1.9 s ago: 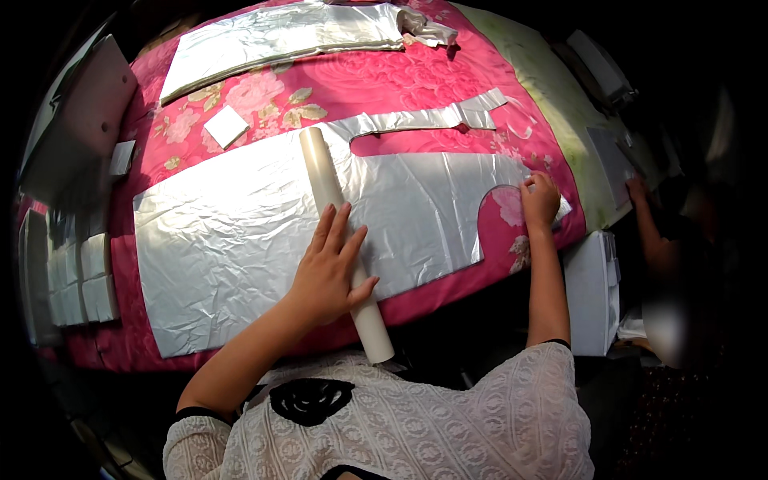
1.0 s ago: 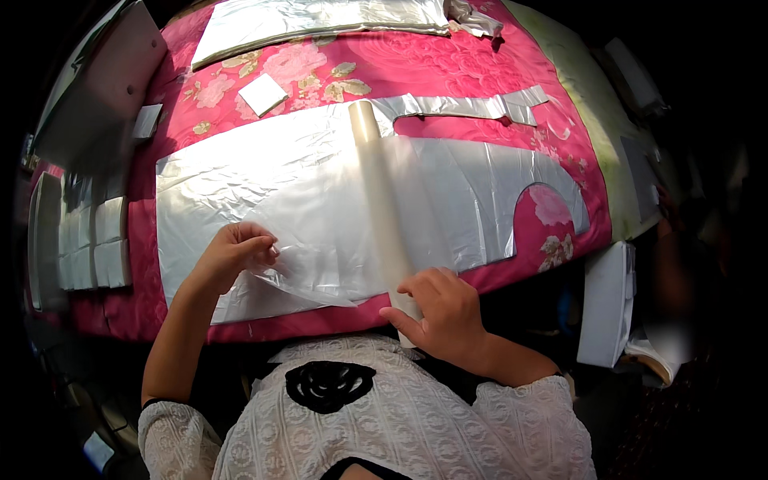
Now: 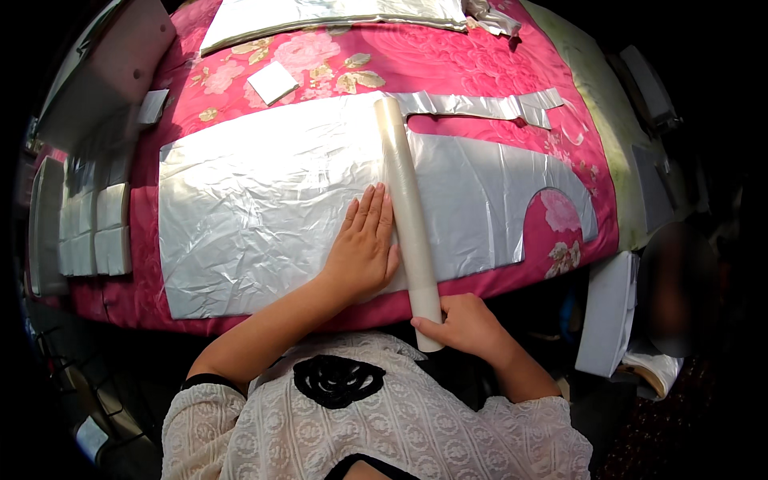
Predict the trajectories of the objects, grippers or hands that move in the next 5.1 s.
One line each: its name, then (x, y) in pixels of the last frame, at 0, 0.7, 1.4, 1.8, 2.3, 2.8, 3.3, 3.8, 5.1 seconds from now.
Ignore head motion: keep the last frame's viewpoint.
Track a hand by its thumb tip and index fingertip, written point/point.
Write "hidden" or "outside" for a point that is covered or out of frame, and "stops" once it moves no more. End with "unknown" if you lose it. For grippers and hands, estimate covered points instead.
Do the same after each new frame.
white plastic pipe: (410, 222) (410, 219) (410, 219) (411, 224) (258, 255) (183, 258) (186, 253) (226, 244) (265, 330)
translucent white plastic bag: (306, 210) (308, 204) (297, 200) (285, 208) (247, 235) (177, 228) (176, 217) (224, 211) (360, 166)
left hand: (392, 246)/(386, 195) (387, 249)/(380, 196) (397, 240)/(387, 196) (383, 259)/(374, 200) (186, 301)/(172, 264) (221, 350)/(184, 324) (230, 354)/(232, 321) (234, 336)/(256, 319) (244, 400)/(252, 383)
right hand: (416, 317)/(433, 316) (487, 82)/(470, 82) (183, 270)/(180, 219) (396, 221)/(387, 181) (211, 333)/(205, 326) (166, 274)/(152, 249) (148, 227)/(167, 199) (197, 239)/(215, 214) (398, 88)/(402, 91)

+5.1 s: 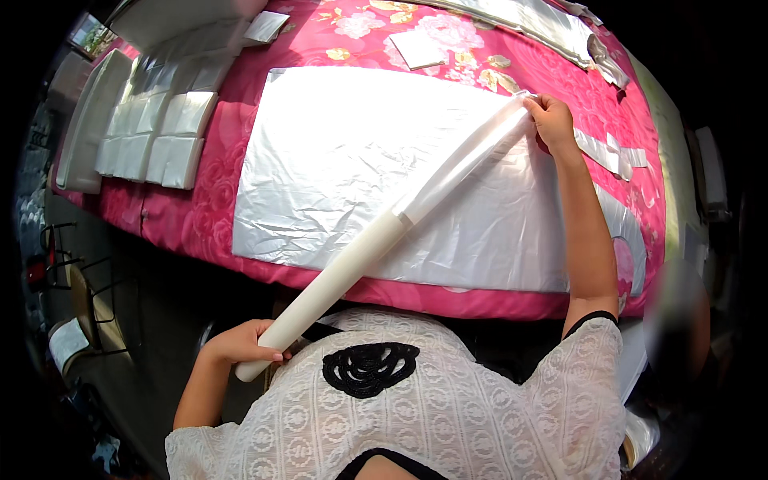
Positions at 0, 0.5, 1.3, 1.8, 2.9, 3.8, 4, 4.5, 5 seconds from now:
white plastic pipe: (326, 292) (391, 260) (406, 213) (524, 154) (420, 96) stops
translucent white plastic bag: (466, 158) (421, 172) (407, 172) (406, 191) (403, 211) (402, 164) stops
left hand: (281, 360)/(292, 342) (311, 287)/(320, 253) (403, 323)/(413, 260) (402, 319)/(423, 253) (379, 313)/(407, 292) (399, 234)/(391, 175) (417, 255)/(403, 191) (414, 253)/(402, 192) (389, 218)/(393, 207)
right hand: (523, 100)/(524, 104) (471, 94)/(471, 99) (420, 180)/(414, 147) (520, 170)/(524, 142) (428, 250)/(398, 229) (416, 186)/(425, 200) (416, 189)/(426, 197) (419, 206)/(406, 170) (436, 189)/(410, 169)

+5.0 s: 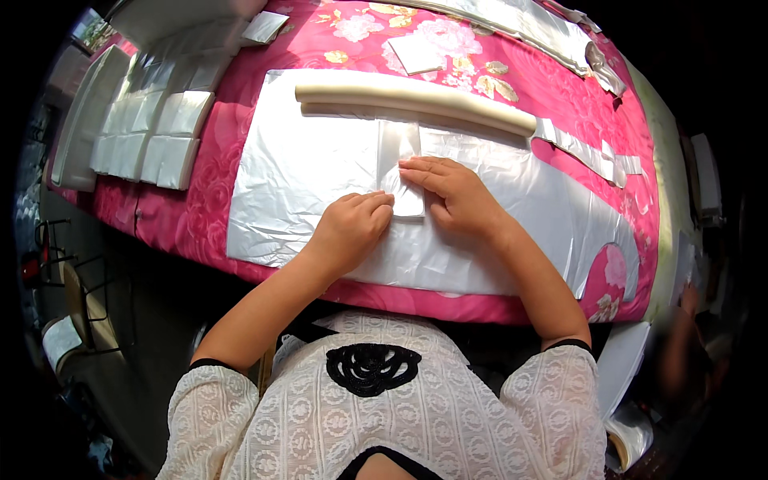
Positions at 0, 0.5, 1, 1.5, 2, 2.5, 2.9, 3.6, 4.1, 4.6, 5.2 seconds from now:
white plastic pipe: (419, 101) (419, 101) (419, 101) (419, 101) (419, 101) (419, 101) (419, 101) (412, 104) (457, 198) (502, 222) (510, 221)
translucent white plastic bag: (400, 170) (399, 212) (394, 188) (400, 186) (393, 186) (370, 164) (351, 146) (427, 51) stops
translucent white plastic bag: (438, 240) (438, 240) (438, 240) (438, 240) (438, 240) (438, 240) (438, 240) (438, 240) (438, 240) (443, 191) (476, 189)
left hand: (383, 223)/(388, 212) (371, 261)/(390, 222) (369, 191)/(349, 150) (424, 231)/(398, 158) (398, 239)/(376, 172) (300, 300)/(310, 301) (283, 278)/(284, 263) (315, 280)/(320, 261) (453, 275)/(458, 207) (495, 310)/(516, 261) (473, 239)/(472, 236)
right hand: (430, 195)/(405, 175) (423, 232)/(409, 223) (412, 186)/(420, 205) (411, 187)/(421, 206) (408, 197)/(410, 168) (283, 303)/(278, 257) (372, 135)/(375, 130) (464, 118)/(464, 96) (472, 262)/(481, 226) (622, 255)/(627, 246) (469, 311)/(477, 282)

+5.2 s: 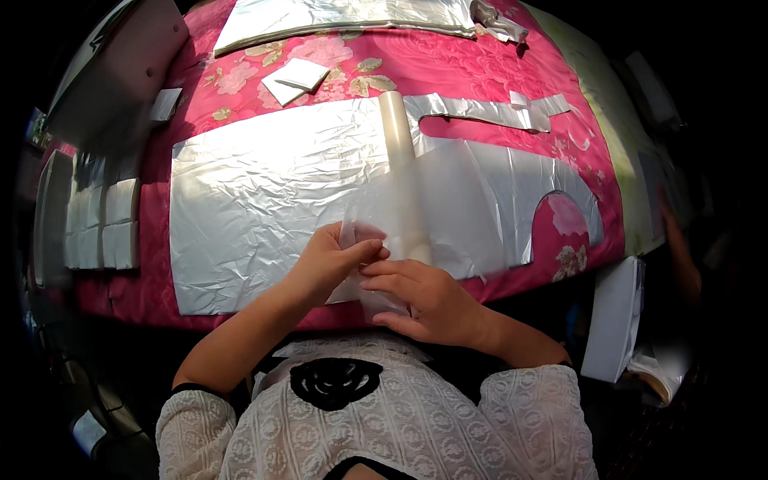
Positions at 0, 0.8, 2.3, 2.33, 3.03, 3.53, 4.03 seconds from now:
white plastic pipe: (409, 210) (421, 210) (417, 217) (418, 218) (415, 225) stops
translucent white plastic bag: (324, 198) (322, 206) (320, 212) (320, 212) (307, 204) (306, 205) (305, 198)
left hand: (373, 241)/(377, 237) (227, 248)/(227, 255) (286, 217)/(286, 181) (319, 220)/(323, 182) (396, 244)/(387, 197) (396, 249)/(391, 199) (402, 243)/(396, 199)
right hand: (387, 313)/(381, 282) (429, 313)/(454, 291) (424, 340)/(435, 331) (425, 341)/(435, 332) (396, 122)/(392, 134) (589, 80)/(576, 72) (174, 243)/(191, 195)

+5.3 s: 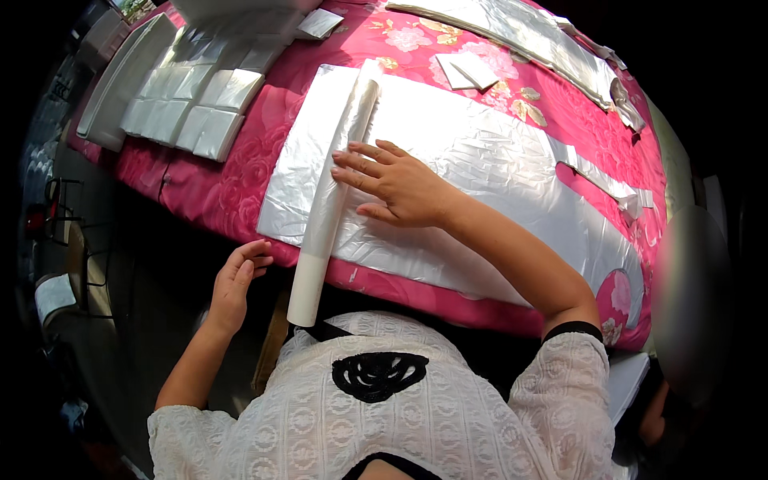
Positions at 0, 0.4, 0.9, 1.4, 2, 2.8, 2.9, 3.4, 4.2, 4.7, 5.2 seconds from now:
white plastic pipe: (332, 190) (284, 183) (357, 174) (378, 175) (359, 252) (379, 303) (393, 271) (428, 211) (529, 165) (441, 136) (445, 119)
translucent white plastic bag: (338, 162) (294, 142) (373, 131) (397, 138) (387, 216) (464, 189) (444, 191) (440, 183) (438, 194) (430, 208) (432, 216)
left hand: (249, 261)/(263, 242) (292, 288)/(285, 265) (350, 291)/(353, 277) (348, 239)/(358, 237) (321, 314)/(341, 317) (297, 326)/(317, 301) (326, 283)/(346, 253) (398, 307)/(424, 253) (404, 317)/(434, 262) (404, 301)/(433, 277) (385, 309)/(411, 296)
right hand: (357, 207)/(337, 174) (266, 170)/(302, 112) (346, 142)/(354, 129) (347, 180)/(367, 168) (452, 136)/(450, 146) (529, 125)/(527, 128) (505, 121)/(503, 126) (477, 119)/(476, 122) (539, 192)/(544, 160) (455, 151)/(442, 122) (450, 257)/(428, 233)

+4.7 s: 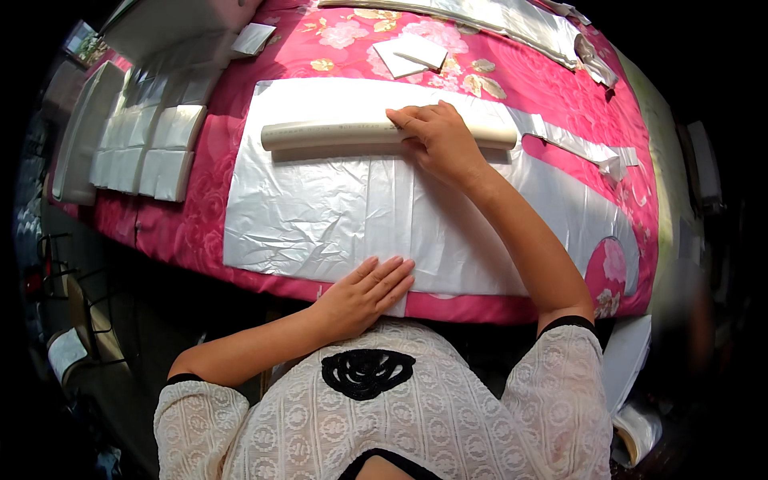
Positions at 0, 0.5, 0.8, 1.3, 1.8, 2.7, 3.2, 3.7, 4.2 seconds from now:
white plastic pipe: (391, 131) (391, 113) stops
translucent white plastic bag: (389, 210) (390, 222) (391, 223) (391, 173) (393, 173) (389, 229) (387, 200) stops
left hand: (382, 307)/(406, 278) (361, 318)/(385, 303) (364, 290)/(388, 245) (376, 219)/(357, 168) (396, 259)/(394, 203) (370, 290)/(384, 242) (366, 211)/(336, 166) (420, 241)/(389, 170) (412, 234)/(378, 163)
right hand: (409, 144)/(390, 116) (418, 257)/(391, 237) (411, 251)/(395, 231) (408, 200)/(412, 209) (414, 206)/(406, 171) (416, 249)/(398, 242) (407, 203)/(411, 219) (405, 199)/(417, 216) (427, 224)/(434, 198)

